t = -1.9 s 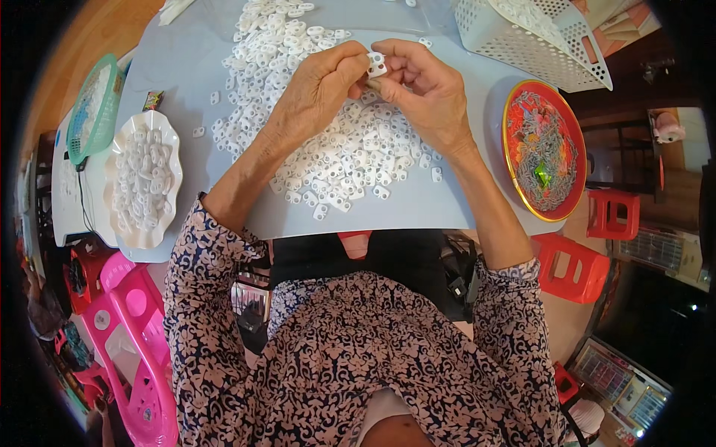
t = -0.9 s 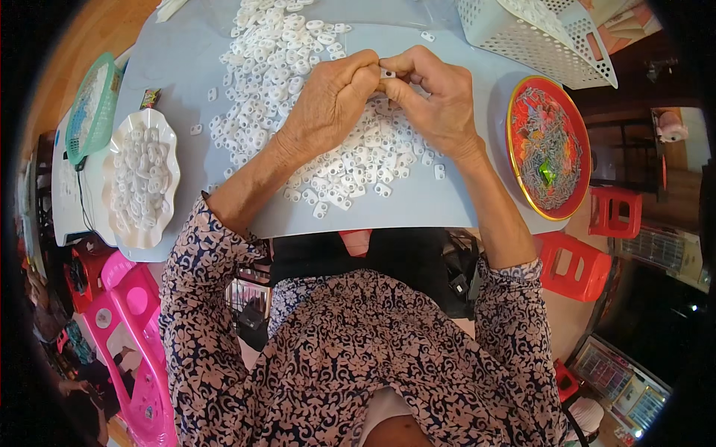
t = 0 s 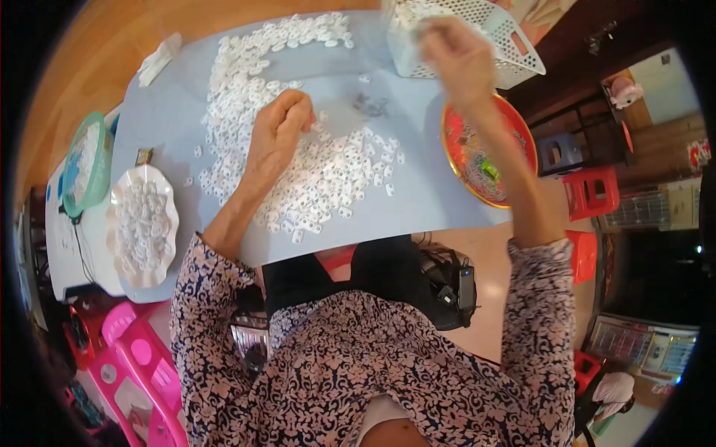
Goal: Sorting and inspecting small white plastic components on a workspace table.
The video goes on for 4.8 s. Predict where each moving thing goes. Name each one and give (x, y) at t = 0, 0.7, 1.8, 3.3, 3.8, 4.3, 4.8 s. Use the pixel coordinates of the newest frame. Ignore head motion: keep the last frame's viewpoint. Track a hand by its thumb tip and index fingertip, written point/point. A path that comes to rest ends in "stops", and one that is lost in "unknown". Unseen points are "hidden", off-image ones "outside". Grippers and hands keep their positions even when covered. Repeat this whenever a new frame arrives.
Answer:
left hand: (305, 103)/(311, 115) (296, 94)/(309, 112) (309, 96)/(323, 113) (316, 112)/(323, 118) stops
right hand: (423, 35)/(420, 34) (371, 76)/(374, 75) (326, 98)/(322, 95) (372, 78)/(368, 74) (382, 75)/(378, 72) (384, 79)/(380, 77) (383, 76)/(383, 76)

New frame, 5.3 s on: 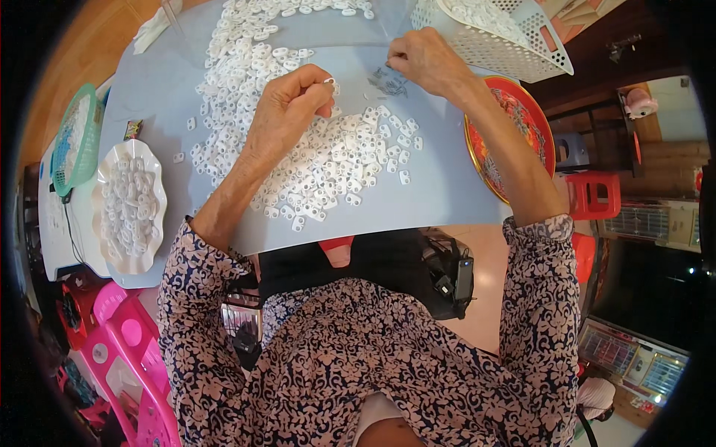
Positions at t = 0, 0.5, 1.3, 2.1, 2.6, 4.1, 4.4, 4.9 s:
small white plastic component: (330, 82) (330, 79) (326, 76) (332, 75) (336, 77) (337, 74) (338, 69) (351, 68)
left hand: (327, 89)/(333, 97) (327, 86)/(335, 93) (324, 83)/(331, 92) (328, 78)/(339, 90) (331, 80)/(340, 91) (332, 79)/(338, 93) (323, 71)/(333, 79) (275, 50)/(279, 45)
right hand: (398, 57)/(399, 58) (393, 56)/(399, 53) (345, 79)/(339, 69) (347, 74)/(345, 56) (350, 73)/(344, 68) (347, 69)/(344, 73) (349, 66)/(343, 68) (357, 67)/(352, 68)

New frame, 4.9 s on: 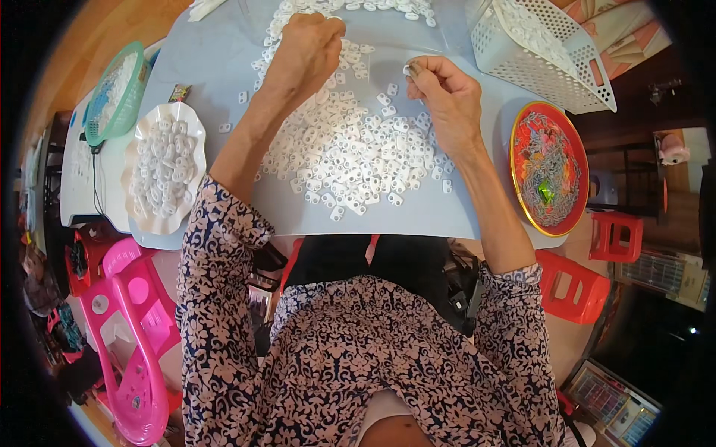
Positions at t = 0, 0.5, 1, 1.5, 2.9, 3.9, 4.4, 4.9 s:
small white plastic component: (407, 69) (415, 66) (404, 69) (406, 68) (394, 61) (397, 66) (397, 66) (398, 78)
left hand: (334, 40)/(339, 36) (345, 50)/(351, 47) (367, 85)/(367, 75) (375, 80)/(376, 75) (380, 57)/(387, 80) (386, 67)/(383, 88) (385, 65)/(385, 82) (384, 70)/(381, 85)
right hand: (413, 70)/(408, 69) (420, 65)/(411, 65) (412, 68)/(404, 68) (415, 67)/(405, 68) (405, 75)/(405, 62) (406, 75)/(408, 60) (397, 80)/(396, 59) (387, 90)/(395, 68)

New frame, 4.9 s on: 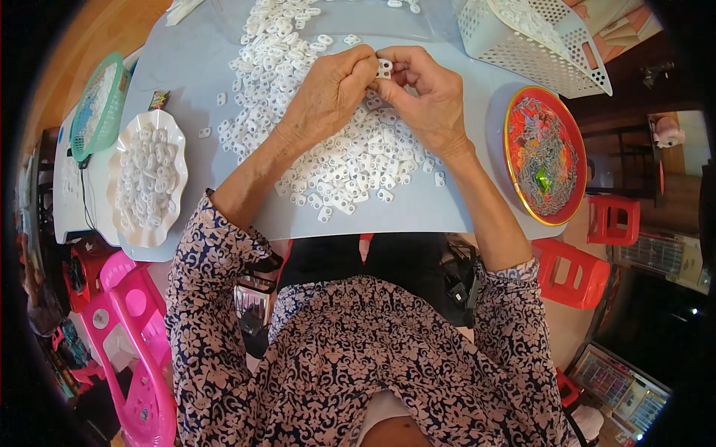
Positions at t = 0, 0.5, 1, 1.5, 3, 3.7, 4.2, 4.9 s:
right hand: (373, 83)/(380, 59) (375, 83)/(383, 64) (385, 69)/(384, 44) (383, 70)/(383, 48) (384, 69)/(387, 46) stops

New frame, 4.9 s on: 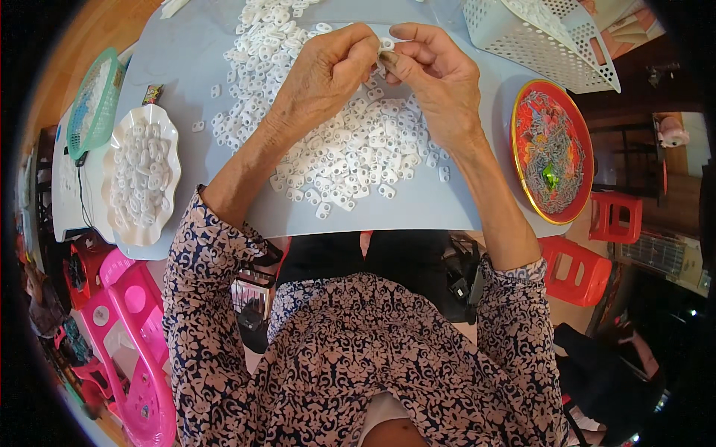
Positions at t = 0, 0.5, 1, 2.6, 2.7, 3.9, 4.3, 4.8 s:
left hand: (370, 44)/(362, 66) (370, 45)/(365, 69) (368, 47)/(363, 70) (371, 56)/(365, 69) (370, 53)/(366, 66) (355, 27)/(361, 42) (357, 31)/(364, 44) (369, 45)/(369, 55)
right hand: (389, 58)/(391, 33) (386, 61)/(389, 38) (379, 73)/(381, 45) (395, 46)/(391, 44) (400, 43)/(396, 41) (397, 72)/(394, 66) (399, 40)/(397, 42) (390, 39)/(385, 38)

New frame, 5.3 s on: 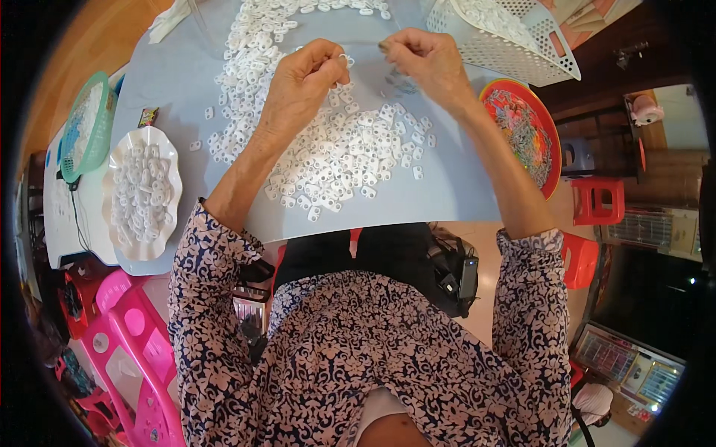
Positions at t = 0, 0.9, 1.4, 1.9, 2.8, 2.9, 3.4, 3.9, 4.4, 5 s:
small white plastic component: (342, 57) (343, 63) (337, 56) (337, 56) (352, 72) (355, 75) (359, 79) stops
left hand: (341, 61)/(346, 66) (339, 67)/(344, 72) (334, 59)/(340, 62) (334, 59)/(338, 64) (346, 74)/(349, 81) (347, 77)/(351, 81) (351, 81)/(354, 84) (354, 82)/(356, 93) (353, 80)/(357, 89) (356, 84)/(358, 87)
right hand: (387, 48)/(385, 52) (391, 71)/(390, 64) (374, 77)/(368, 71) (360, 87)/(360, 89) (370, 70)/(363, 65) (371, 70)/(366, 62) (367, 73)/(363, 60) (366, 73)/(368, 80) (368, 71)/(364, 77) (374, 64)/(371, 77)

